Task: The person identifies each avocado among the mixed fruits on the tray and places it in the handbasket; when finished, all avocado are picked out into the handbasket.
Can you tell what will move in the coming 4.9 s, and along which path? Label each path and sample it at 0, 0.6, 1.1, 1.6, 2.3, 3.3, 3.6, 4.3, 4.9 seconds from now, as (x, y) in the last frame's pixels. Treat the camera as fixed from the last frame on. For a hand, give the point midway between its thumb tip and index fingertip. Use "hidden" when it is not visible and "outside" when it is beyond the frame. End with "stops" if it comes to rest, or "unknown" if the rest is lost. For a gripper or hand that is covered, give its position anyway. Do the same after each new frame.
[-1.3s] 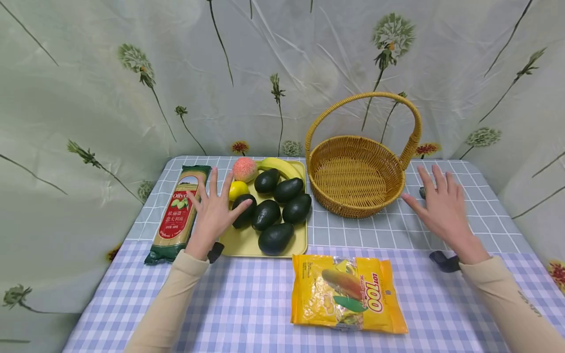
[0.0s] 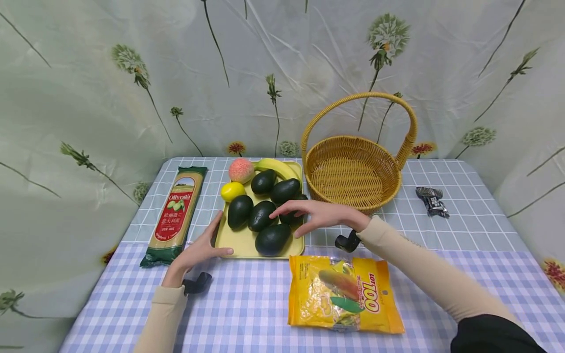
dark green avocado: (273, 239) (271, 241) (274, 239) (309, 193) (339, 154) (334, 169) stops
right hand: (280, 228) (266, 249) (267, 244) (308, 190) (337, 149) (336, 159) (335, 156) (296, 200) (287, 217)

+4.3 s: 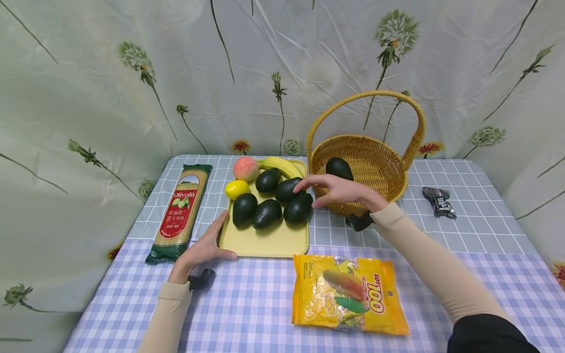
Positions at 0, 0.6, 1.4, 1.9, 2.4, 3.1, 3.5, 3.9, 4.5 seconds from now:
dark green avocado: (298, 208) (296, 212) (298, 209) (337, 172) (361, 158) (363, 156) (356, 163) (367, 162) (373, 163)
right hand: (301, 199) (291, 216) (292, 210) (335, 166) (358, 150) (358, 149) (356, 158) (360, 154) (314, 179)

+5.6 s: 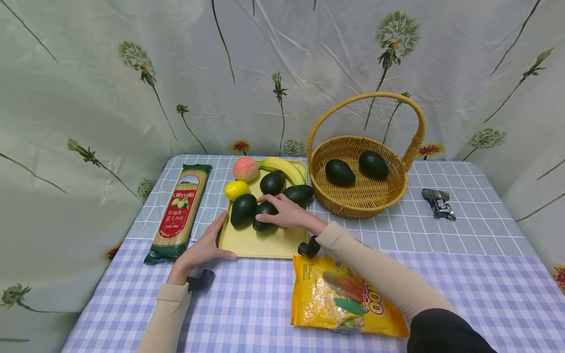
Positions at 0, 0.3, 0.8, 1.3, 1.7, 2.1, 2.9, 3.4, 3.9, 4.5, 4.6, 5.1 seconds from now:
dark green avocado: (266, 216) (266, 218) (281, 209) (329, 181) (366, 164) (372, 165) (372, 182) stops
dark green avocado: (244, 210) (244, 210) (244, 210) (244, 210) (244, 210) (244, 210) (244, 210) (244, 210) (244, 210) (266, 226) (264, 227) (262, 230)
right hand: (254, 210) (255, 215) (270, 207) (326, 174) (363, 158) (369, 159) (368, 177) (349, 168) (294, 205) (260, 229) (257, 230) (252, 232)

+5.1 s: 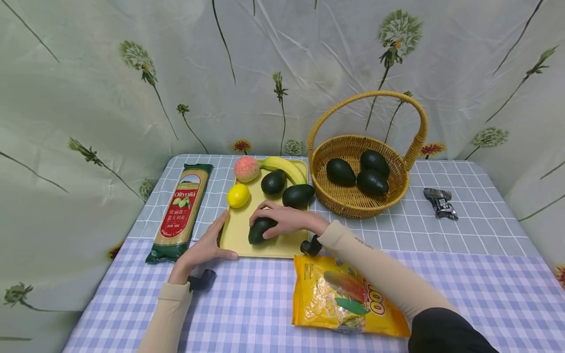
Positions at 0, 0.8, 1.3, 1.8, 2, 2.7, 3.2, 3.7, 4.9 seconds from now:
dark green avocado: (263, 229) (325, 181) (342, 179) (339, 190) stops
dark green avocado: (298, 195) (298, 195) (298, 195) (298, 195) (298, 195) (298, 195) (295, 197) (291, 202) (347, 166)
right hand: (253, 232) (319, 179) (337, 176) (344, 182) (345, 178) (304, 188) (288, 199) (286, 206) (345, 161)

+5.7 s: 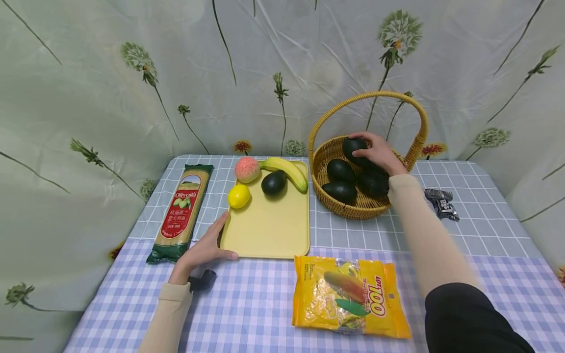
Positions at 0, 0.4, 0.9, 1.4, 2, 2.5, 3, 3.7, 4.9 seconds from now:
right hand: (350, 144) (348, 149) (351, 154) (343, 150) (297, 180) (271, 179) (263, 178) (269, 178) unknown

